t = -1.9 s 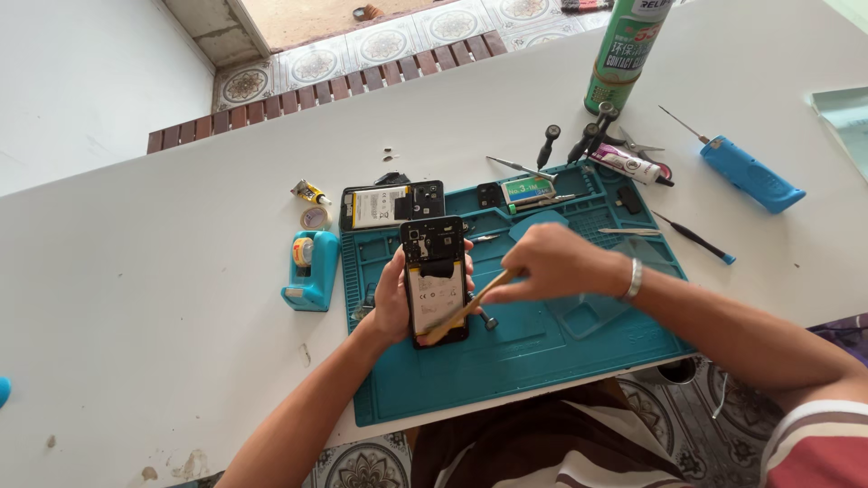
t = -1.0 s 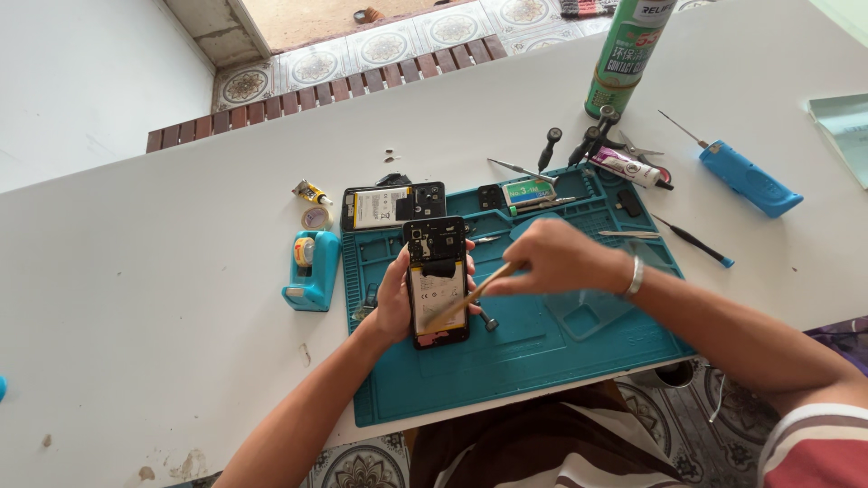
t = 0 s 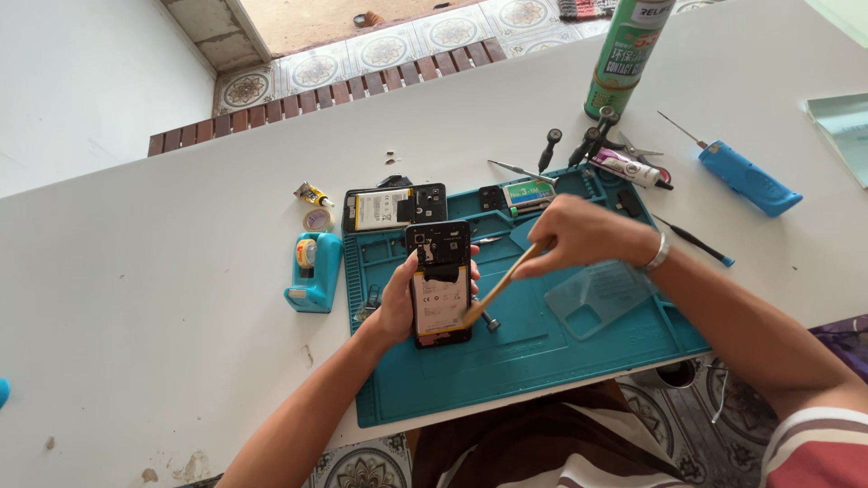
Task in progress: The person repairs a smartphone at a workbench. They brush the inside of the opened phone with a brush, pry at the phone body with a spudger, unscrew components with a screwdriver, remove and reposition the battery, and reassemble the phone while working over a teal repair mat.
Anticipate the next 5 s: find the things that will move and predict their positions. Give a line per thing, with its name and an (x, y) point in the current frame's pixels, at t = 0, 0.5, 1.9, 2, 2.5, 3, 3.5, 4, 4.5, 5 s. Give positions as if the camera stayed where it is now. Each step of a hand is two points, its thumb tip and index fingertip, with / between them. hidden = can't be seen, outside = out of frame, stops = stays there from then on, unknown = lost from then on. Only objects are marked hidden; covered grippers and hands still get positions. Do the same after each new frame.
opened black smartphone: (441, 283) (440, 284) (439, 283) (440, 283) (440, 284) (440, 283) (438, 282) (444, 290) (453, 302) (450, 309)
wooden toothbrush: (507, 278) (508, 290) (514, 266) (517, 257) (509, 259) (502, 272) (498, 245) (495, 245) (504, 225) (499, 230)
left hand: (424, 228)/(500, 227) (417, 231)/(495, 227) (423, 234)/(494, 227) (423, 235)/(494, 226) (422, 237)/(489, 231) (425, 237)/(489, 228) (424, 234)/(491, 223) (418, 233)/(497, 240) (441, 253)/(512, 256) (449, 263)/(508, 244)
right hand: (485, 295)/(540, 273) (493, 305)/(553, 272) (496, 278)/(546, 259) (497, 267)/(555, 253) (479, 274)/(531, 263) (474, 287)/(537, 267) (467, 253)/(530, 255) (466, 257)/(530, 249) (468, 230)/(507, 241) (468, 236)/(501, 239)

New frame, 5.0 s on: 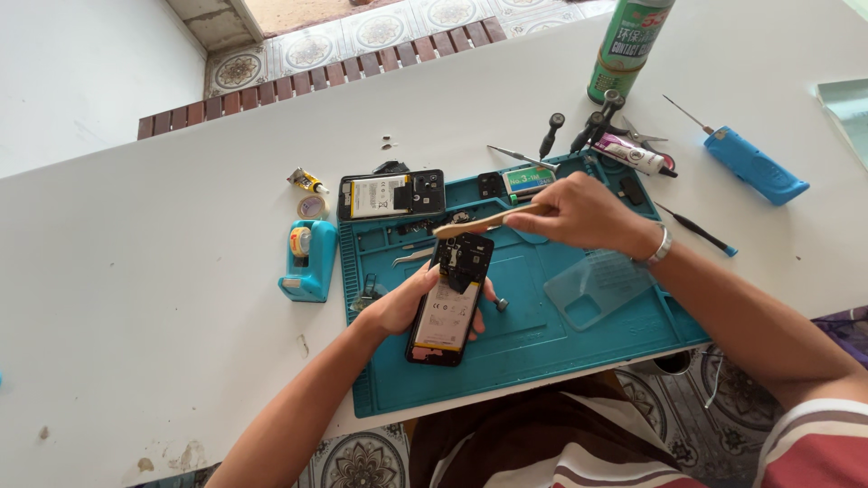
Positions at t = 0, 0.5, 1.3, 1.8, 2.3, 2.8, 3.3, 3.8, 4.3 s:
opened black smartphone: (449, 298) (451, 296) (451, 302) (448, 302) (445, 287) (441, 282) (374, 240) (364, 235) (356, 232)
wooden toothbrush: (499, 218) (488, 250) (494, 239) (489, 254) (489, 252) (499, 188) (522, 246) (517, 249) (530, 257)
dark grey precision screwdriver: (496, 301) (496, 301) (496, 301) (496, 301) (496, 301) (496, 301) (496, 301) (496, 301) (466, 281)
left hand: (449, 252)/(508, 233) (436, 239)/(509, 246) (486, 322)/(495, 250) (470, 321)/(474, 224) (470, 285)/(440, 215) (408, 254)/(462, 224) (317, 198)/(386, 179) (312, 204)/(372, 162) (281, 208)/(358, 161)
right hand: (468, 224)/(501, 227) (461, 266)/(522, 262) (465, 229)/(524, 238) (465, 248)/(530, 243) (470, 246)/(533, 243) (485, 171)/(541, 204) (506, 215)/(553, 225) (480, 262)/(503, 225) (488, 303)/(489, 288)

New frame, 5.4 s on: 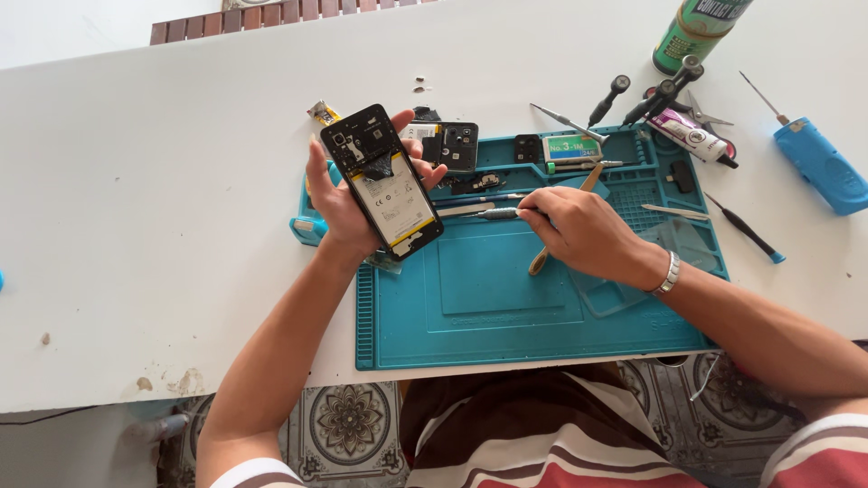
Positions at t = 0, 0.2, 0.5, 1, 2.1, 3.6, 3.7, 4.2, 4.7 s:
opened black smartphone: (381, 183) (387, 186) (420, 216) (429, 225) (430, 218) (430, 223) (424, 224) (415, 233) (433, 240)
dark grey precision screwdriver: (513, 213) (515, 202) (533, 174) (522, 194) (492, 254) (508, 264) (503, 259) (521, 184) (527, 193)
left hand: (303, 132)/(415, 98) (311, 128)/(422, 105) (372, 148)/(469, 149) (403, 170)/(473, 155) (404, 157)/(468, 151) (416, 178)/(443, 144) (407, 177)/(440, 144) (396, 188)/(457, 177) (428, 208)/(473, 186)
right hand: (512, 210)/(519, 205) (520, 200)/(525, 195) (549, 176)/(547, 166) (535, 197)/(535, 189) (506, 257)/(504, 246) (510, 283)/(514, 263) (508, 277)/(510, 254) (515, 200)/(524, 188) (529, 209)/(538, 193)

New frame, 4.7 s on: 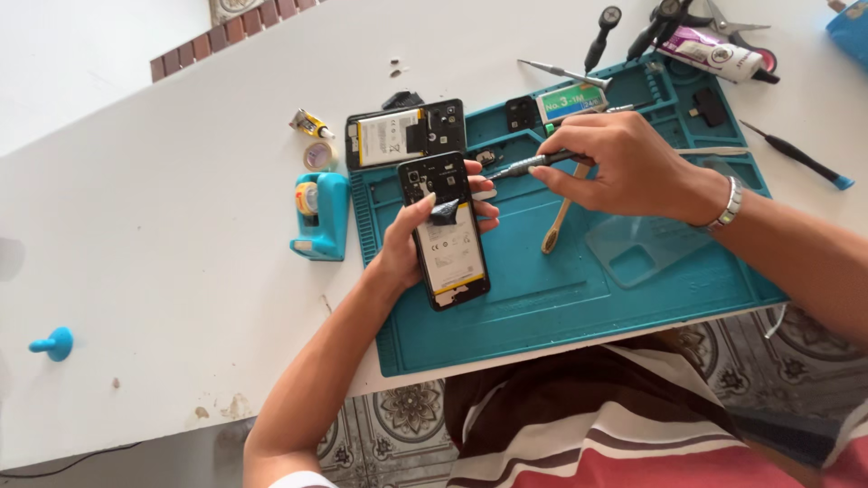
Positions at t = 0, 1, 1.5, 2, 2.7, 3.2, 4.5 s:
opened black smartphone: (443, 232) (444, 230) (446, 230) (447, 231) (446, 230) (446, 230) (415, 213)
dark grey precision screwdriver: (532, 164) (533, 156) (535, 155) (535, 155) (534, 155) (536, 156) (515, 229)
left hand: (429, 201)/(476, 165) (430, 195)/(474, 163) (436, 196)/(478, 162) (434, 194)/(480, 161) (433, 191)/(478, 160) (433, 188)/(478, 160) (405, 221)/(414, 147)
right hand: (540, 178)/(547, 159) (538, 175)/(551, 156) (541, 173)/(551, 153) (543, 170)/(553, 152) (542, 171)/(552, 153) (541, 171)/(552, 153) (524, 246)/(523, 225)

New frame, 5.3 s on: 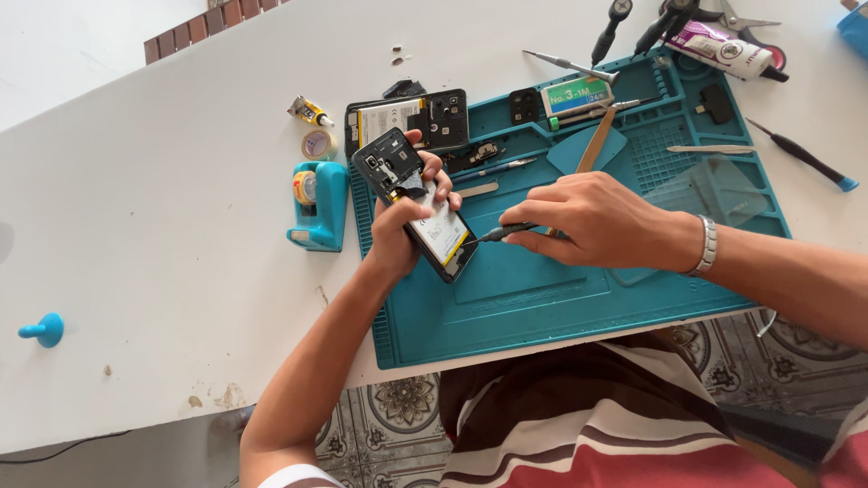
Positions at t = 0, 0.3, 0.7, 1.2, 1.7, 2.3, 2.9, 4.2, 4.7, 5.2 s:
left hand: (420, 214)/(417, 129) (440, 213)/(442, 139) (465, 214)/(453, 148) (457, 217)/(447, 151) (456, 204)/(446, 147) (453, 201)/(445, 147) stops

